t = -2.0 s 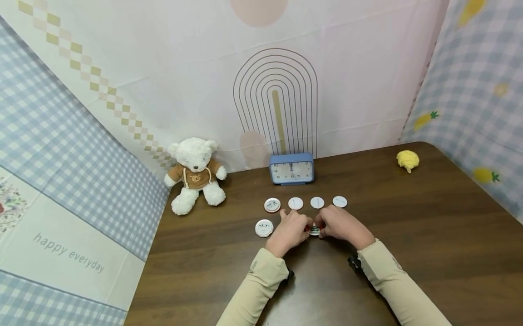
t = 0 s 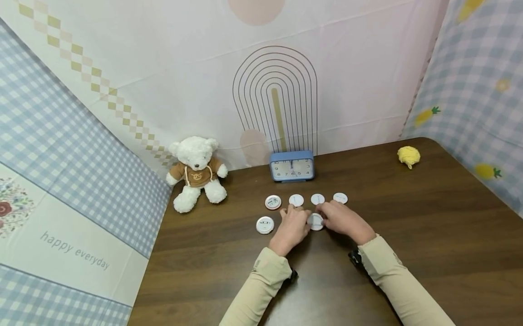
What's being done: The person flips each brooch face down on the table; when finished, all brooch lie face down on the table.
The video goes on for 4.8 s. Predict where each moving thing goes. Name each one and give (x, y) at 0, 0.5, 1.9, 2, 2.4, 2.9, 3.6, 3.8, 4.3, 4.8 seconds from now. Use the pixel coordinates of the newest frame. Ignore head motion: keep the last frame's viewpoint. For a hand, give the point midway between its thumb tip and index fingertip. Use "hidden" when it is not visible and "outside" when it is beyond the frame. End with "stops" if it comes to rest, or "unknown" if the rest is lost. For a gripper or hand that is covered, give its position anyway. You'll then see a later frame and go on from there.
left hand: (311, 223) (313, 225) (323, 219) (326, 220) (334, 222) (338, 225) stops
right hand: (321, 218) (323, 222) (336, 216) (340, 216) (344, 219) (350, 223) stops

